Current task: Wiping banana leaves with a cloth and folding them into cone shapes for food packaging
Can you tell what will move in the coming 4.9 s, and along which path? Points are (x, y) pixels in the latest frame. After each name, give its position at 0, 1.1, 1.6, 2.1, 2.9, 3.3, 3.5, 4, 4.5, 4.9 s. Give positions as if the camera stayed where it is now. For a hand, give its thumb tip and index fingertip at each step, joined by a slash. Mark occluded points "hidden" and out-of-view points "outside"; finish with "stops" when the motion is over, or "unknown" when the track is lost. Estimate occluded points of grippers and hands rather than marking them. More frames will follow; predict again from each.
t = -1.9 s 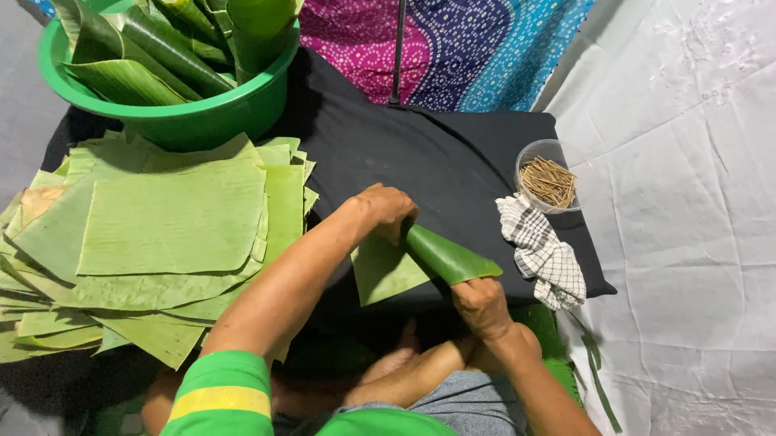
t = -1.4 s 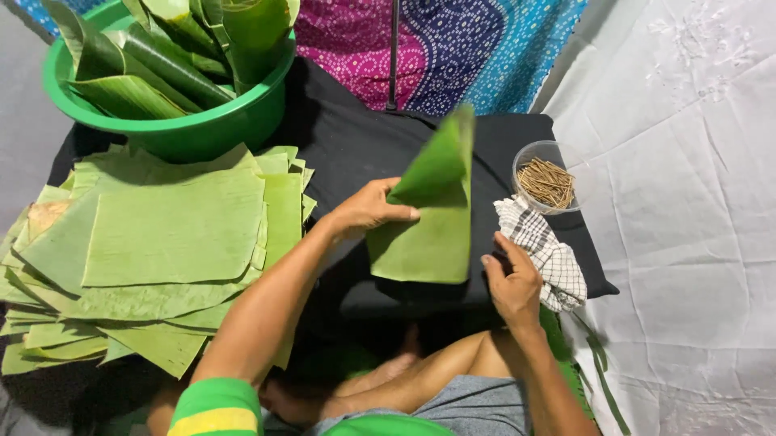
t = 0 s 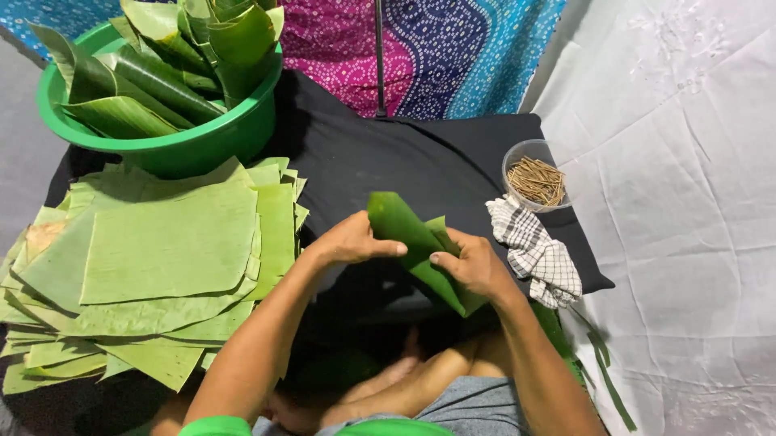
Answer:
smooth banana leaf piece: (422, 248) (414, 218) (418, 259) (416, 258) (422, 247) (415, 256) (421, 249) (428, 243) (414, 259) (419, 260)
left hand: (406, 253)/(405, 232) (390, 232)/(376, 215) (394, 241)/(394, 219) (400, 223)/(414, 213) (397, 290)/(412, 293) (408, 306)/(417, 315) (432, 294)/(429, 286) (440, 258)/(434, 240) (414, 243)/(424, 227) (423, 245)/(427, 203)
right hand: (439, 261)/(433, 240) (479, 241)/(485, 222) (506, 243)/(478, 239) (515, 271)/(489, 262) (461, 284)/(452, 269) (463, 279)/(464, 263) (468, 267)/(483, 237) (475, 264)/(483, 233) (472, 284)/(443, 260) (474, 280)/(451, 268)

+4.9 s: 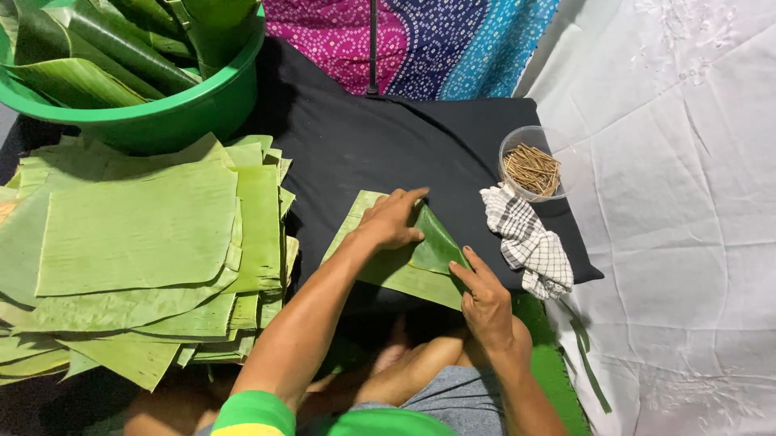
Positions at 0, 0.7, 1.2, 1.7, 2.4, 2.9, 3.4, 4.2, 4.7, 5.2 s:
smooth banana leaf piece: (415, 252) (427, 251) (424, 245) (427, 233) (421, 246) (424, 247) (425, 241) (430, 262) (431, 249) (448, 218)
left hand: (419, 236)/(424, 192) (413, 226)/(425, 210) (406, 217)/(411, 214) (395, 224)/(417, 190) (402, 238)/(415, 216) (395, 237)/(415, 216) (392, 232)/(407, 210) (383, 273)/(403, 254) (396, 247)/(414, 227) (378, 210)/(419, 226)
right hand: (472, 274)/(449, 262) (480, 265)/(481, 238) (475, 244)/(487, 223) (445, 236)/(490, 205) (461, 235)/(446, 226) (452, 243)/(454, 231) (442, 237)/(445, 218) (457, 253)/(456, 233) (460, 251)/(464, 226) (488, 234)/(483, 221)

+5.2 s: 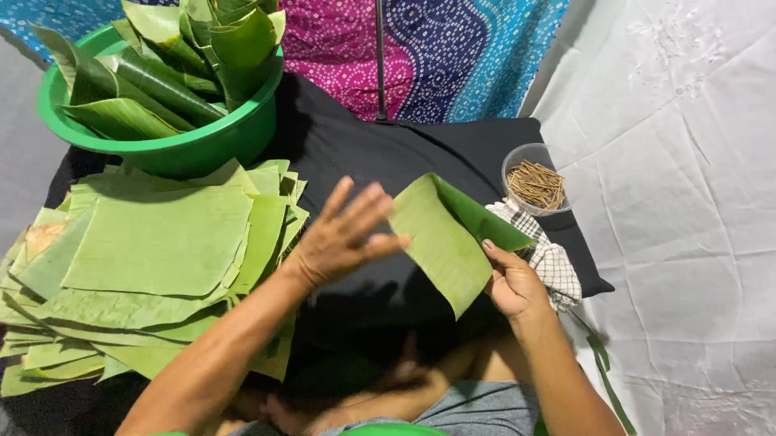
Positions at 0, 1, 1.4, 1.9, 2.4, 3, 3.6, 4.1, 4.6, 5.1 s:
smooth banana leaf piece: (451, 236) (449, 258) (445, 264) (441, 257) (424, 239) (441, 252) (451, 250) (423, 244) (404, 240) (386, 224)
left hand: (379, 226)/(415, 240) (397, 284)/(403, 248) (408, 304)/(417, 272) (416, 331)/(406, 324) (426, 310)/(419, 307) (435, 321)/(439, 319) (444, 301)/(423, 244) (445, 302)/(402, 235) (382, 268)/(372, 249) (369, 266)/(372, 290)
right hand: (490, 251)/(486, 238) (463, 282)/(454, 272) (466, 282)/(462, 273) (497, 249)/(484, 226) (429, 282)/(453, 218) (414, 276)/(416, 251) (426, 253)/(438, 236) (438, 243)/(458, 219) (463, 243)/(463, 222) (438, 270)/(435, 252)

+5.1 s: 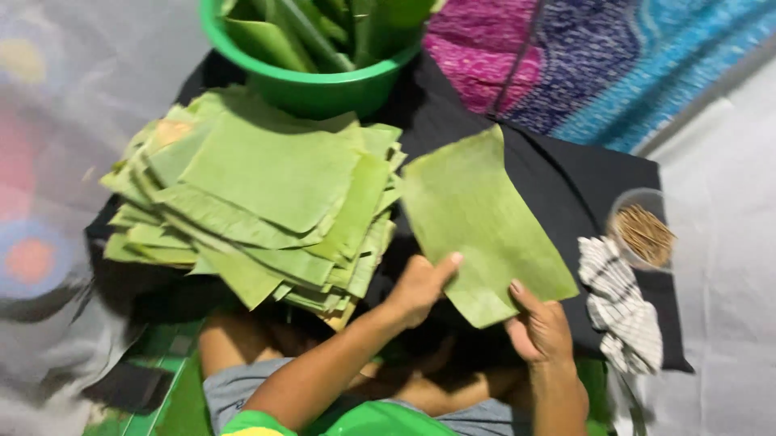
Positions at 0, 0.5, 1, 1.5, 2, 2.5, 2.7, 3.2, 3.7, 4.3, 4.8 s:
smooth banana leaf piece: (480, 225) (495, 233) (495, 234) (452, 211) (360, 218) hidden hidden hidden hidden hidden hidden
ribbed rectangular banana leaf piece: (273, 163) (273, 163) (276, 168) (284, 168) (291, 168) (299, 169) (299, 169) (299, 166) (353, 174) (454, 240) (519, 266)
white checkered cloth: (620, 305) (620, 305) (620, 305) (620, 305) (620, 305) (620, 305) (620, 305) (620, 305) (620, 305) (620, 305) (621, 282)
stack of cut banana leaves: (258, 200) (258, 200) (271, 201) (239, 169) (236, 158) (272, 205) stops
left hand: (453, 261)/(449, 285) (381, 258)/(370, 188) (330, 220)/(337, 158) (234, 162)/(253, 104) (268, 148)/(284, 91) (341, 221)/(340, 185) (271, 168)/(224, 134) (225, 160)/(220, 144) (255, 170)/(254, 147) (392, 246)/(398, 205) (458, 264)/(455, 239)
right hand: (516, 290)/(517, 270) (530, 290)/(536, 270) (534, 293)/(537, 278) (502, 255)/(499, 245) (405, 227)/(410, 213) (419, 227)/(429, 209) (446, 231)/(447, 216) (460, 254)/(458, 244) (468, 236)/(435, 228) (507, 272)/(514, 255) (595, 304)/(626, 285)

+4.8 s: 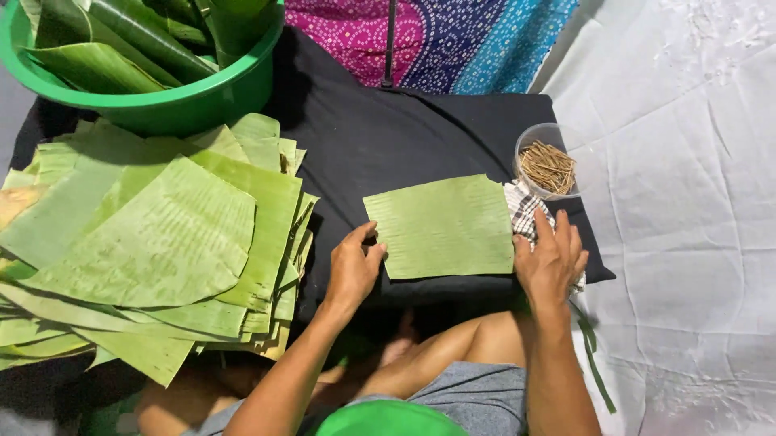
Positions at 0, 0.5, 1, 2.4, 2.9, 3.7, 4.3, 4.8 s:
ribbed rectangular banana leaf piece: (443, 228) (430, 232) (440, 228) (441, 228) (418, 228) (413, 230) (411, 226) (427, 240)
white checkered cloth: (529, 216) (553, 198) (390, 227) (535, 218) (521, 217) (484, 210) (495, 218) (519, 195)
left hand: (383, 247)/(374, 222) (367, 249)/(367, 232) (367, 249)/(368, 242) (384, 246)/(386, 240) (363, 232)/(364, 229) (365, 240)/(360, 228) (362, 237)/(361, 225) (381, 255)/(392, 259)
right hand: (516, 240)/(536, 214) (573, 240)/(586, 208) (358, 240)/(352, 220) (546, 197)/(541, 189) (551, 216)/(537, 199) (469, 193)/(463, 183) (473, 213)/(472, 195) (521, 198)/(522, 177)

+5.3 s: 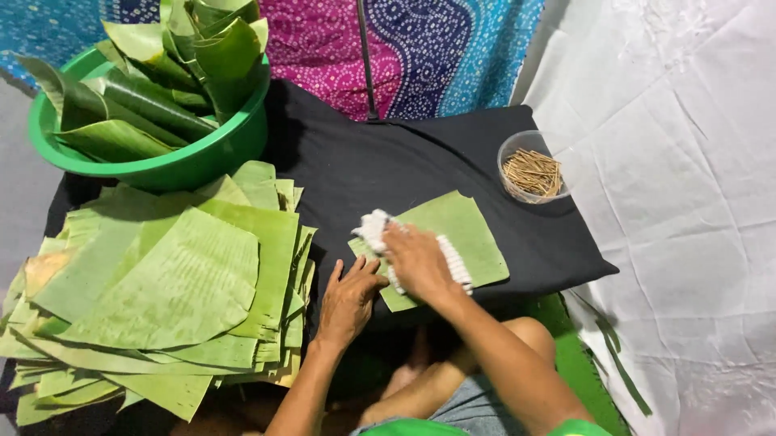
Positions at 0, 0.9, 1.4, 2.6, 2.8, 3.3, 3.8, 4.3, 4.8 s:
ribbed rectangular banana leaf piece: (436, 246) (373, 257) (414, 255) (393, 255) (392, 255) (398, 262) (400, 263) (402, 267) (403, 275)
white checkered cloth: (406, 248) (508, 242) stops
left hand: (375, 286)/(386, 282) (325, 268)/(329, 278) (350, 260)/(357, 258) (396, 235)/(402, 200) (390, 240)/(422, 223) (390, 241)/(411, 232) (388, 246)/(406, 229) (404, 262)/(411, 245) (398, 259)/(409, 232)
right hand: (389, 253)/(382, 238) (493, 248)/(476, 238) (467, 251)/(467, 239) (427, 264)/(411, 256) (419, 268)/(407, 261) (442, 284)/(450, 234) (448, 275)/(429, 260) (449, 261)/(435, 259) (446, 264)/(435, 256)

